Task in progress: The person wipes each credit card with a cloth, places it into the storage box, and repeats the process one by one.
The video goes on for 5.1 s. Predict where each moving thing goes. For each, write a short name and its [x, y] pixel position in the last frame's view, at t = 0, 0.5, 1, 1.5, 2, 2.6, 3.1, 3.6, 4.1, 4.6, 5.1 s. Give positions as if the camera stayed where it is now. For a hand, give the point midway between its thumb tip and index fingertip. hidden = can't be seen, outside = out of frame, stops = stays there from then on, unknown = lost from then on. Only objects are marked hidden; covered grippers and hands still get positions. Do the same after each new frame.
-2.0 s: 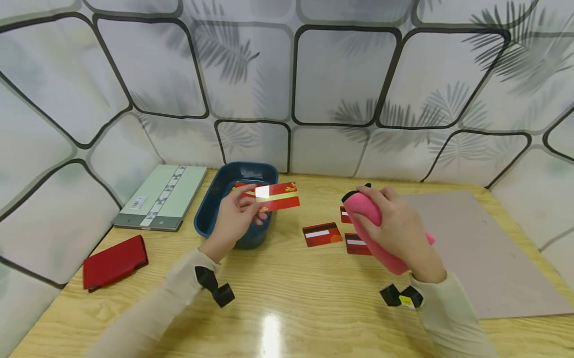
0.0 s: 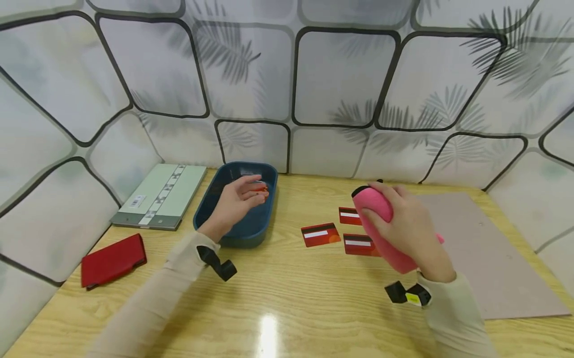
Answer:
pink cloth with black trim: [381, 227] [393, 223] [396, 223] [394, 224] [392, 224] [392, 221] [390, 224] [380, 224] [369, 226] [357, 232] [359, 232]
red credit card: [353, 216] [353, 216] [353, 216] [353, 216] [361, 212] [368, 202] [356, 202] [346, 199] hidden hidden hidden
left hand: [263, 186] [308, 200] [334, 214] [344, 215] [345, 217] [346, 207] [334, 202] [331, 199] [335, 204] [334, 208] [332, 208]
right hand: [368, 197] [381, 191] [384, 191] [383, 191] [380, 192] [381, 190] [378, 192] [372, 192] [362, 194] [346, 202] [348, 202]

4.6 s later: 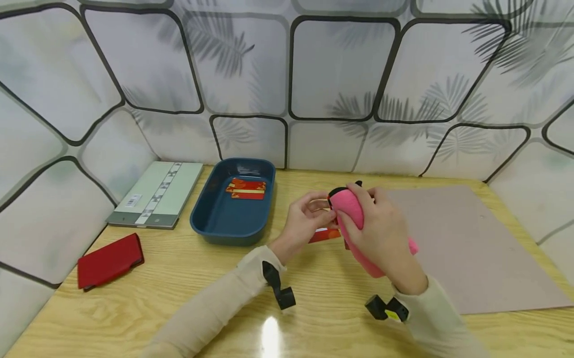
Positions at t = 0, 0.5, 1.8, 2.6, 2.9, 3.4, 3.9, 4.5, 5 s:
pink cloth with black trim: [356, 229] [358, 229] [359, 226] [367, 225] [379, 220] [365, 226] [354, 232] [374, 224] [389, 220]
red credit card: [334, 217] [332, 210] [335, 210] [338, 211] [344, 209] [339, 213] [340, 212] stops
left hand: [333, 204] [331, 205] [330, 206] [331, 208] [332, 208] [332, 209] [331, 212] [328, 207] [321, 200]
right hand: [345, 198] [347, 199] [347, 198] [355, 195] [369, 188] [353, 196] [340, 205] [361, 193] [379, 186]

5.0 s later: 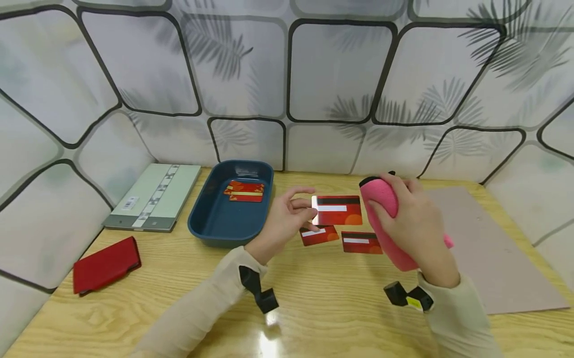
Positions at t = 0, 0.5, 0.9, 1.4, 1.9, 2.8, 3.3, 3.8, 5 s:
pink cloth with black trim: [387, 222] [388, 223] [390, 222] [390, 224] [378, 229] [360, 239] [354, 241] [365, 235] [360, 235]
red credit card: [337, 210] [336, 209] [344, 214] [334, 211] [334, 210] [332, 220] stops
left hand: [319, 203] [316, 202] [326, 212] [319, 209] [321, 212] [329, 216] [332, 217] stops
right hand: [377, 189] [378, 189] [380, 188] [379, 190] [366, 197] [344, 208] [340, 209] [354, 201] [348, 205]

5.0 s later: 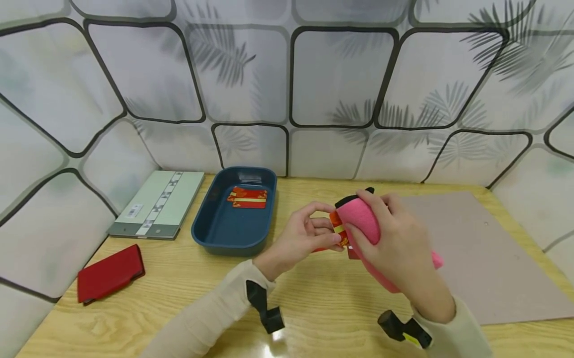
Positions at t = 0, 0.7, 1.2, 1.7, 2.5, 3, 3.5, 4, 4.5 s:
pink cloth with black trim: [366, 241] [365, 243] [379, 232] [372, 236] [360, 244] [370, 238] [375, 237] [361, 245] [372, 239]
right hand: [352, 210] [350, 212] [368, 200] [359, 206] [345, 215] [357, 208] [362, 204] [346, 215] [357, 206]

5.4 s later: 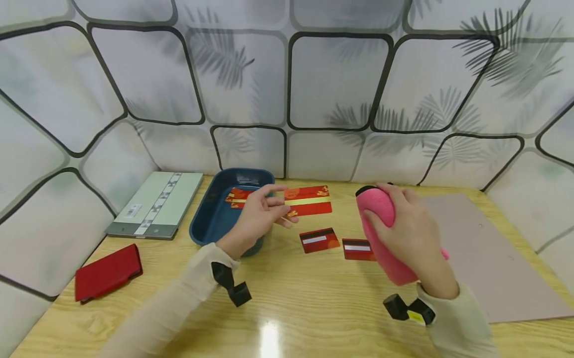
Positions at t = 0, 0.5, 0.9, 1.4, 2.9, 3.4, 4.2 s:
red credit card: [308, 201] [245, 189] [242, 198] [247, 200] stops
left hand: [290, 196] [233, 182] [228, 189] [226, 189] [315, 234] [314, 242] [312, 227]
right hand: [373, 199] [369, 202] [364, 204] stops

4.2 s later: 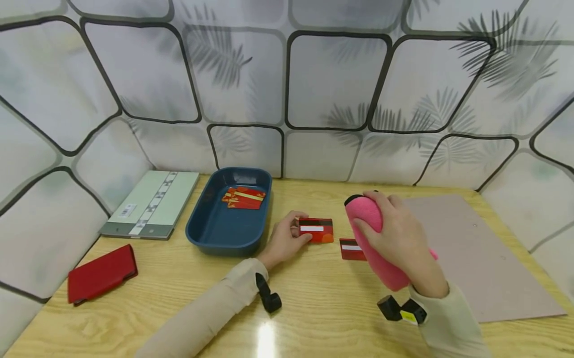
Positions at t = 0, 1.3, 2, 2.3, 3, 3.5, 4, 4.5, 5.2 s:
pink cloth with black trim: [373, 240] [367, 241] [355, 246] [352, 246] [359, 242] [371, 232] [354, 242] [353, 246] [375, 232]
red credit card: [316, 231] [331, 217] [328, 221] [324, 221] [328, 222] [335, 220] [327, 223] [331, 223] [339, 222]
left hand: [310, 226] [322, 211] [328, 216] [326, 215] [328, 218] [328, 219] [327, 218] [329, 219] [331, 221]
right hand: [360, 207] [355, 208] [341, 213] [337, 212] [343, 208] [357, 200] [339, 211] [336, 215] [362, 199]

